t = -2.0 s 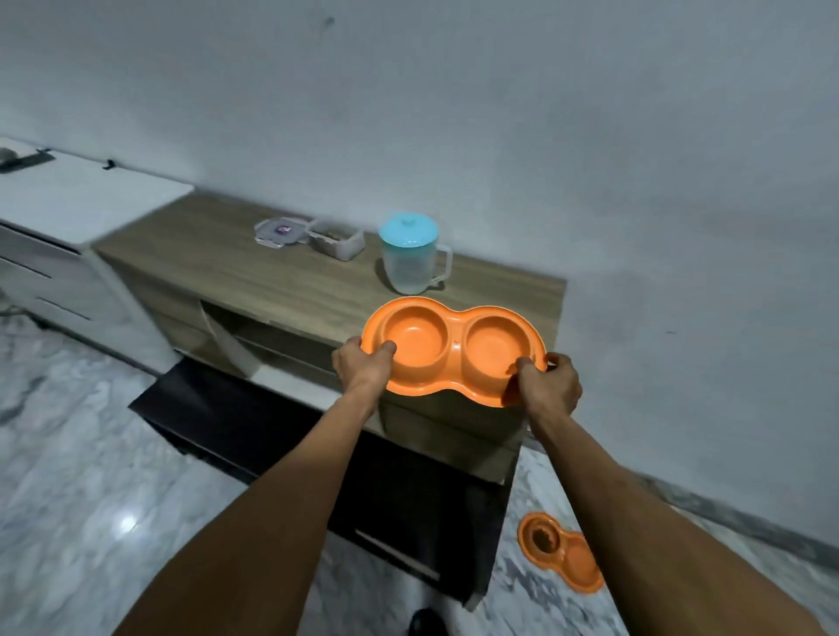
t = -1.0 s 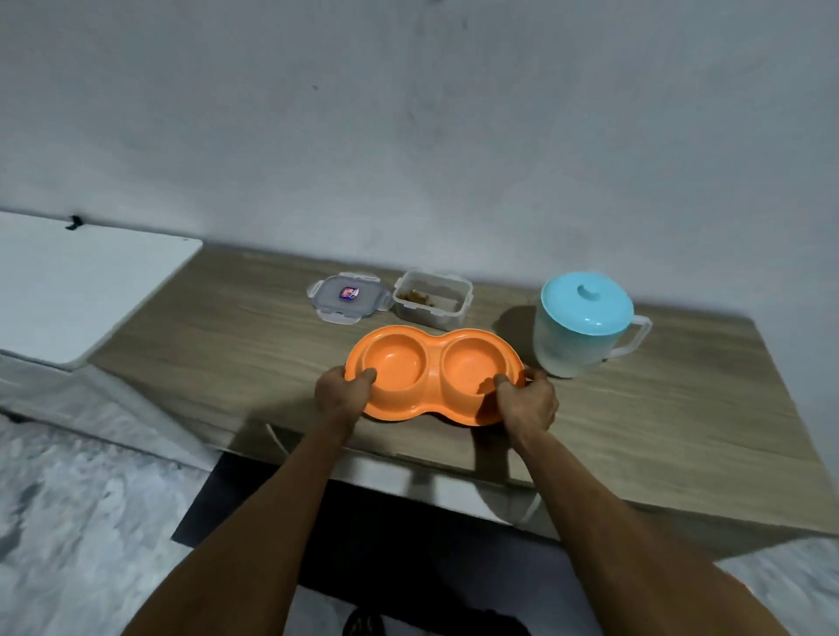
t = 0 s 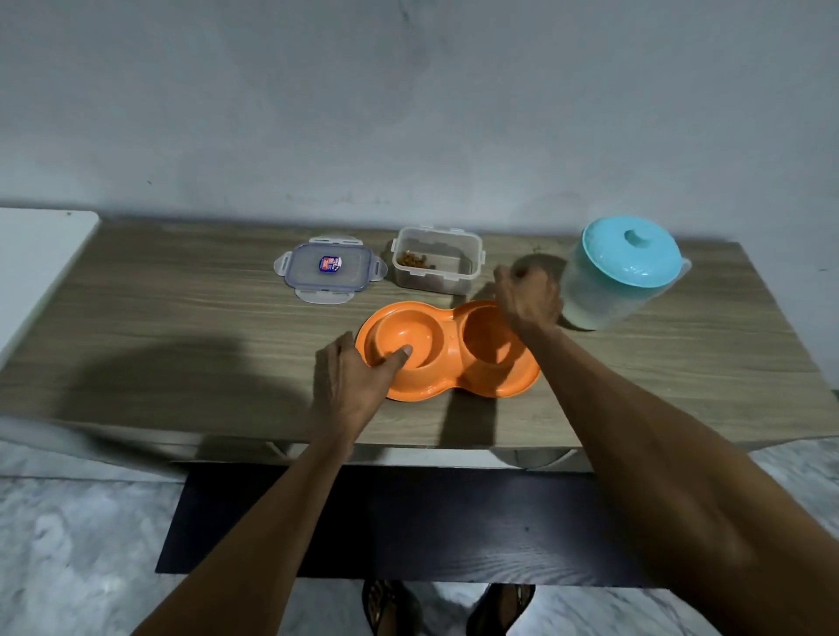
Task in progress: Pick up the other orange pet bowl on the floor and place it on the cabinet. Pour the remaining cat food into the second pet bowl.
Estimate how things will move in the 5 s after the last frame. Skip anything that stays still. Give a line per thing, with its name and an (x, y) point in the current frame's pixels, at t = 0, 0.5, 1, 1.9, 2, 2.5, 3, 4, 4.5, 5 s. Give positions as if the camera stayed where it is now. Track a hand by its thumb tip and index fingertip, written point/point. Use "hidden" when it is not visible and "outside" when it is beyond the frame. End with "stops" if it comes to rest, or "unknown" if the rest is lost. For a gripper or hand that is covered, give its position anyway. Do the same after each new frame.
clear plastic food container: (438, 260) (438, 260) (439, 273) (408, 311) (408, 312) (404, 326) (431, 276) (424, 261) stops
left hand: (409, 349)/(356, 336) (418, 390)/(365, 333) (418, 391)/(367, 331) (405, 389)/(366, 331) (406, 389)/(366, 330) (408, 390)/(366, 331) (416, 391)/(368, 333) (415, 387)/(364, 329) (483, 378)/(430, 307) (510, 371)/(456, 311)
right hand: (502, 264)/(513, 281) (472, 254)/(476, 263) (463, 278)/(487, 283) (434, 354)/(450, 340) (437, 355)/(452, 340) (438, 364)/(444, 350) (449, 302)/(474, 288) (458, 263)/(464, 269) (580, 294)/(565, 300) (695, 258)/(678, 274)

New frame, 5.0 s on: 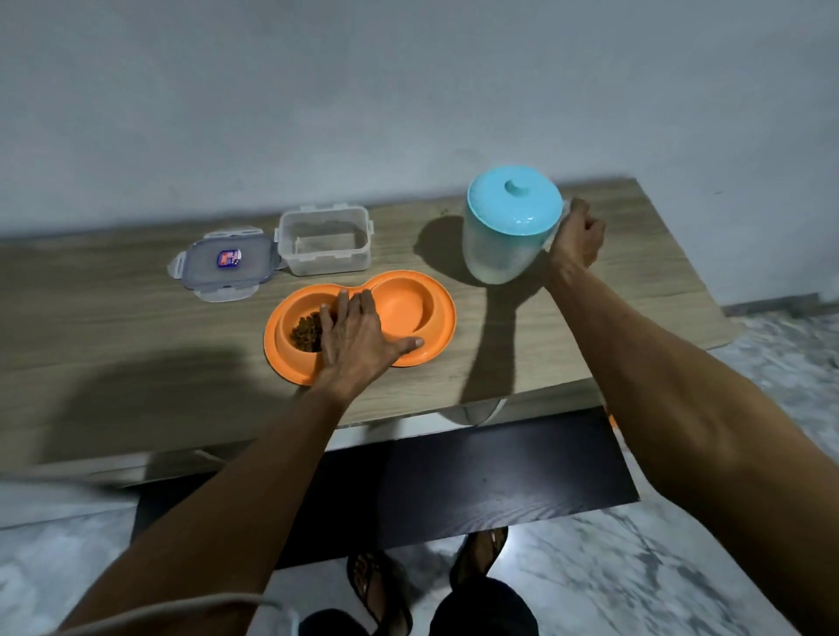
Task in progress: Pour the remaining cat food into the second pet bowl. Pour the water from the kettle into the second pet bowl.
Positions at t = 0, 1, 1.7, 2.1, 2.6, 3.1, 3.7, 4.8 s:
clear pitcher with blue lid: (509, 224) (485, 236) (469, 253) (474, 250) (478, 247) (478, 246) (476, 245) (484, 245)
right hand: (577, 200)/(567, 218) (530, 185)/(535, 204) (491, 188)/(503, 215) (494, 184)/(508, 211) (500, 181)/(514, 206) (499, 183)/(516, 205) (497, 182)/(514, 205) (529, 203)/(530, 214)

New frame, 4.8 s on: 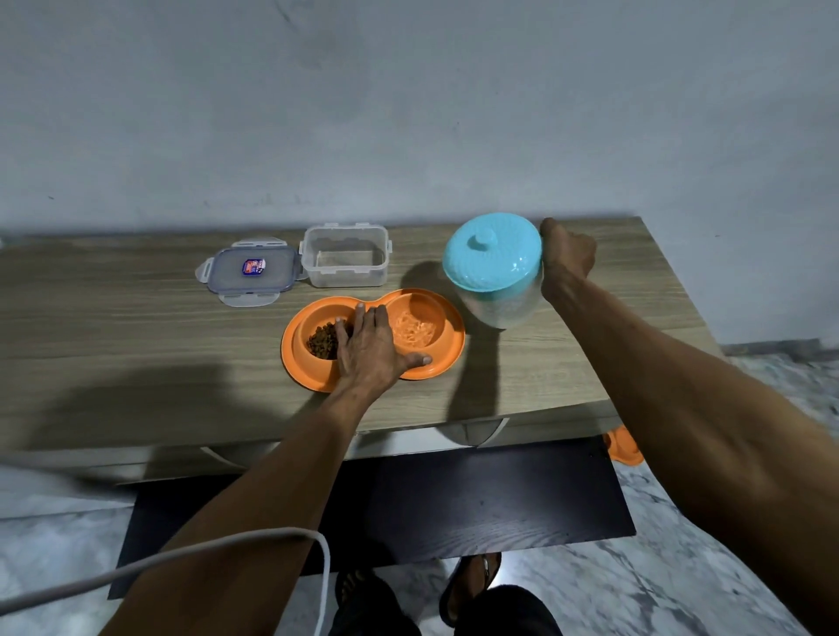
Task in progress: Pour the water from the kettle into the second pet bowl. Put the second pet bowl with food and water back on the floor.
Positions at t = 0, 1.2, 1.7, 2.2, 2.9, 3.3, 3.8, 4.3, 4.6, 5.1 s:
orange double pet bowl: (374, 336) (374, 336) (372, 338) (426, 371) (807, 466) outside outside (828, 383) (740, 418) (698, 443)
left hand: (430, 355)/(379, 303) (385, 315)/(340, 299) (316, 337)/(293, 351) (366, 363)/(341, 375) (709, 431)/(662, 428) outside outside (786, 378)/(755, 388) (704, 417)/(691, 423) (673, 445)/(659, 448)
right hand: (540, 232)/(540, 243) (541, 298)/(539, 313) (435, 322)/(458, 334) (496, 359)/(515, 371) outside outside outside outside (771, 422)/(774, 425) (724, 446)/(726, 447)

